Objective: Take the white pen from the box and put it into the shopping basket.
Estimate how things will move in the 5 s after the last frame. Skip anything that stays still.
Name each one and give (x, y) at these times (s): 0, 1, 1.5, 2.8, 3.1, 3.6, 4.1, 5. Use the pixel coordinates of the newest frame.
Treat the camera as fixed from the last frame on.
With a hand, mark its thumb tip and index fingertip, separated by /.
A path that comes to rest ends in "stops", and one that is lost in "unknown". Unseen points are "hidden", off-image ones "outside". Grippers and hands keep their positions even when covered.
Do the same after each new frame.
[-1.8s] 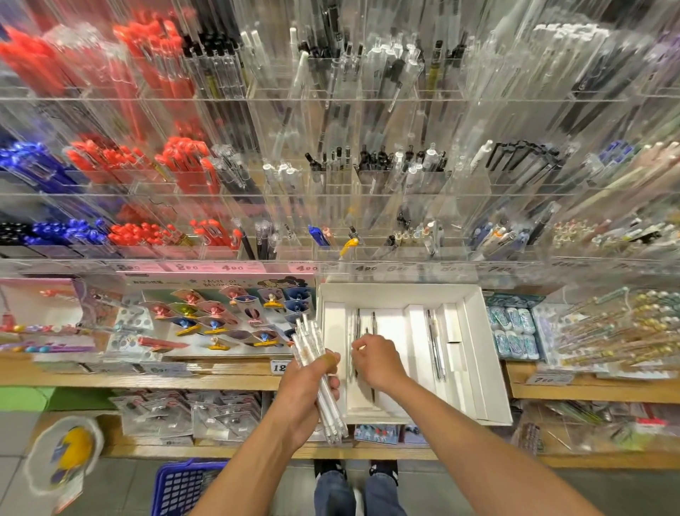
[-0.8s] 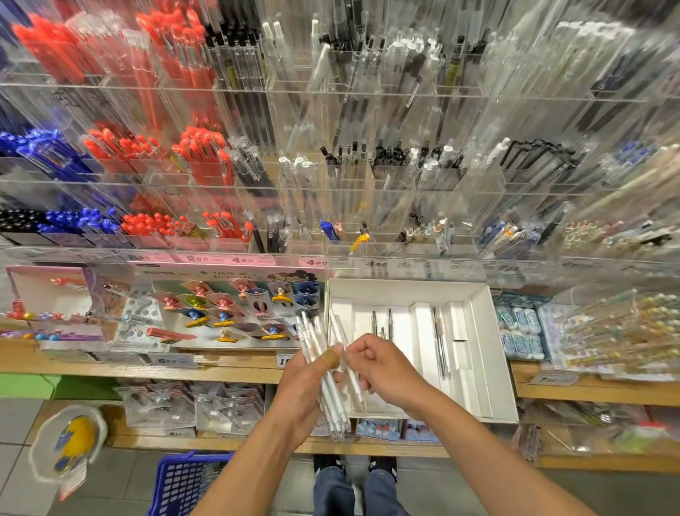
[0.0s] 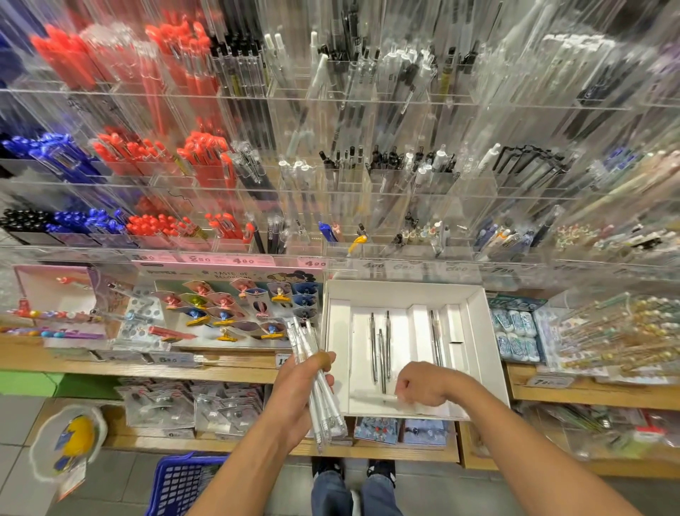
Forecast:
bunch of white pens: (316, 381) (309, 376) (312, 371) (344, 402) (339, 407) stops
white pen: (380, 401) (352, 352) (353, 346) hidden hidden hidden hidden hidden
left hand: (334, 361)/(329, 354) (335, 367)/(323, 353) (335, 356)/(326, 349) (373, 387)/(357, 373) (368, 393)/(353, 379) stops
right hand: (409, 393)/(412, 408) (358, 338)/(352, 347) (349, 331)/(353, 339) (437, 357)/(434, 357) (432, 367)/(428, 368) (411, 361)/(446, 365) (414, 353)/(440, 359) (453, 353)/(443, 341)

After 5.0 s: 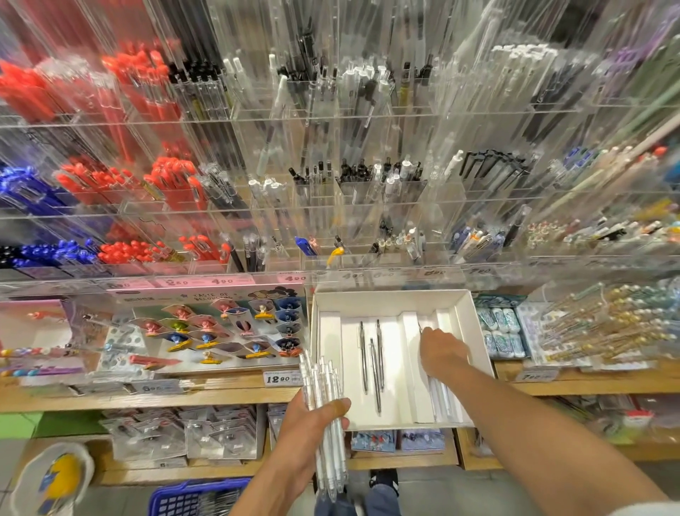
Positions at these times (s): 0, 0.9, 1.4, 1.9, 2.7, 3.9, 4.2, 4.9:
bunch of white pens: (324, 423) (359, 419) (365, 405) (351, 411) (338, 421) outside outside outside
white pen: (436, 388) (370, 387) hidden hidden hidden hidden hidden hidden
white pen: hidden hidden hidden hidden (428, 359) (248, 494) outside outside
left hand: (351, 406)/(336, 391) (380, 392)/(365, 378) (394, 402)/(351, 365) (382, 404)/(342, 376) (364, 422)/(349, 399) outside outside outside
right hand: (440, 356)/(431, 344) (363, 358)/(369, 352) (436, 384)/(434, 388) (415, 375)/(429, 372) (436, 372)/(450, 358) (226, 479)/(234, 490) outside outside

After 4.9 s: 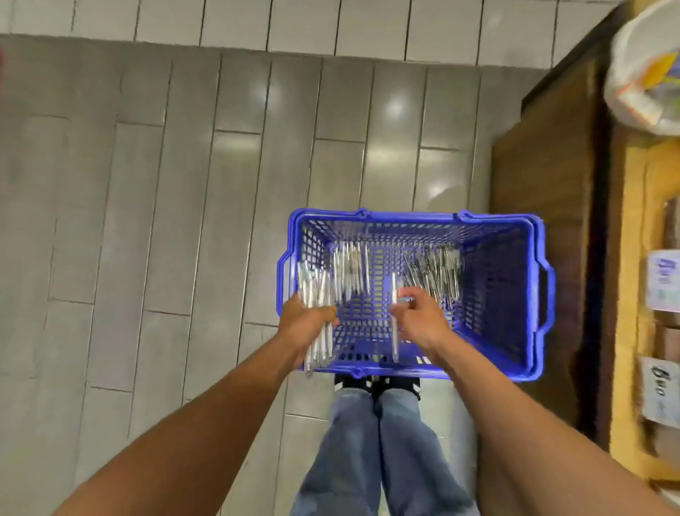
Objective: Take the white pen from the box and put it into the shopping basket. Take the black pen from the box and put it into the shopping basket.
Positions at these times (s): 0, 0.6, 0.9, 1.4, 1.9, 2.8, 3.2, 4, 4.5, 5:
bunch of white pens: (317, 314) (342, 258) (344, 258) (355, 266) (355, 266) hidden hidden hidden hidden hidden
white pen: (394, 316) (364, 269) (364, 266) hidden hidden hidden hidden hidden hidden hidden
left hand: (341, 319)/(328, 302) (341, 265)/(324, 261) (346, 276)/(323, 257) (337, 281)/(333, 278) (345, 259)/(371, 269) unknown
right hand: (395, 310)/(395, 300) (367, 274)/(364, 260) (363, 281)/(367, 267) (388, 280)/(383, 277) (526, 276)/(483, 286) unknown

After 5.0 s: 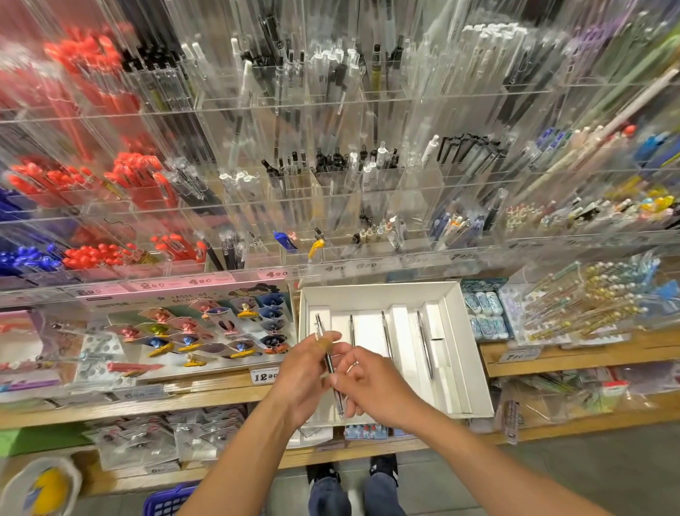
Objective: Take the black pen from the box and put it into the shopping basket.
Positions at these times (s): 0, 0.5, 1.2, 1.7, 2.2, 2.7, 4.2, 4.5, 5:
black pen: (329, 365) (316, 371) hidden hidden hidden hidden hidden hidden hidden
black pen: (387, 336) (379, 328) (321, 367) hidden hidden hidden hidden hidden hidden
black pen: (353, 333) (353, 333) (353, 333) (353, 353) (337, 379) hidden hidden hidden hidden
black pen: (425, 344) (425, 344) (425, 344) (425, 344) (425, 344) (414, 334) (249, 513) outside outside
bunch of black pens: hidden hidden (317, 364) (315, 376) (329, 371) (322, 384) outside outside outside
left hand: (327, 336)/(341, 336) (316, 341)/(328, 340) (324, 349)/(327, 347) (319, 348)/(322, 347) (342, 342)/(337, 347) (328, 356)/(330, 357) outside outside outside
right hand: (327, 377)/(336, 378) (382, 351)/(383, 334) (325, 367)/(332, 365) (352, 361)/(357, 358) (333, 383)/(335, 372) (431, 356)/(423, 352) outside outside outside

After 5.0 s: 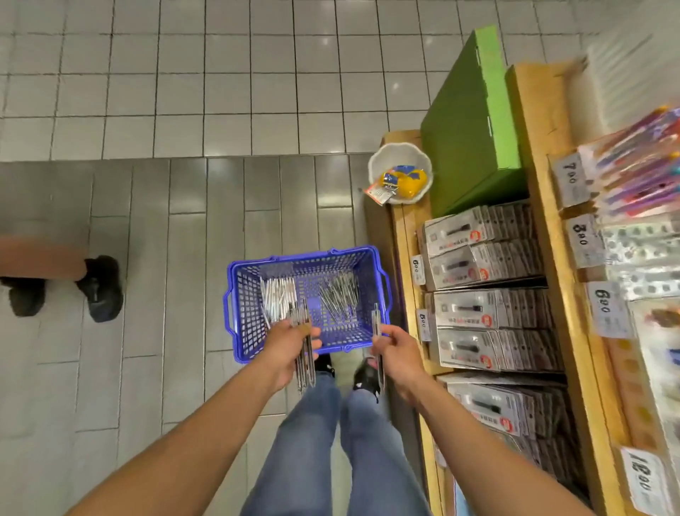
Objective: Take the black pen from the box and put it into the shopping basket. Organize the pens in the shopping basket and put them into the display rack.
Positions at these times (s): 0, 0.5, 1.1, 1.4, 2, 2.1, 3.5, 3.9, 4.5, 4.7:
blue shopping basket: (308, 302) (308, 302) (308, 302) (308, 302) (308, 304) (307, 304) (225, 272) (99, 295) outside outside
black pen: (377, 346) (350, 302) (348, 292) hidden hidden hidden hidden hidden hidden hidden
bunch of black pens: (303, 346) (321, 311) (330, 295) stops
left hand: (312, 332)/(314, 326) (324, 306)/(324, 305) (325, 296)/(327, 293) (304, 306)/(306, 303) (238, 314)/(219, 311) (236, 312)/(218, 310) (65, 292)/(82, 303) outside outside outside
right hand: (374, 342)/(373, 333) (350, 301)/(352, 298) (352, 297)/(356, 289) (362, 298)/(361, 292) (369, 295)/(389, 289) (368, 298)/(389, 291) (369, 201)/(369, 209) (295, 119)/(296, 138) outside outside

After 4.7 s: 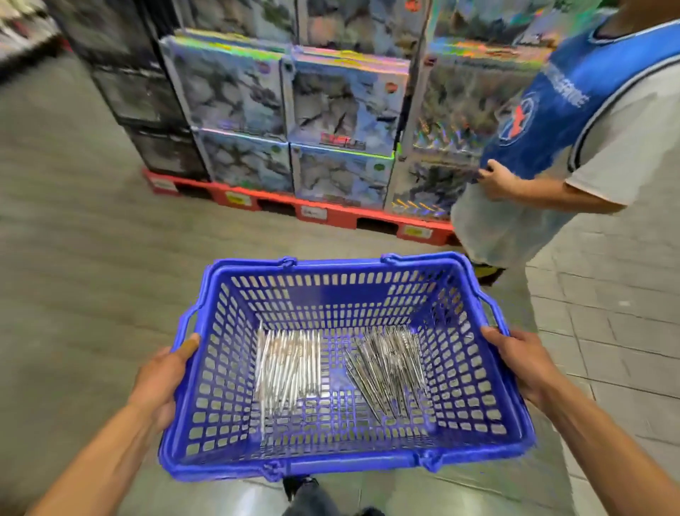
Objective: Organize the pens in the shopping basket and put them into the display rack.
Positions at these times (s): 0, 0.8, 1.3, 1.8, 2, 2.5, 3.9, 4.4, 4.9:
blue shopping basket: (340, 367) (79, 351) outside outside outside outside outside outside hidden
left hand: (202, 337)/(208, 352) outside outside outside outside outside outside unknown
right hand: (479, 331)/(475, 341) (155, 238)/(160, 247) outside outside outside outside outside unknown

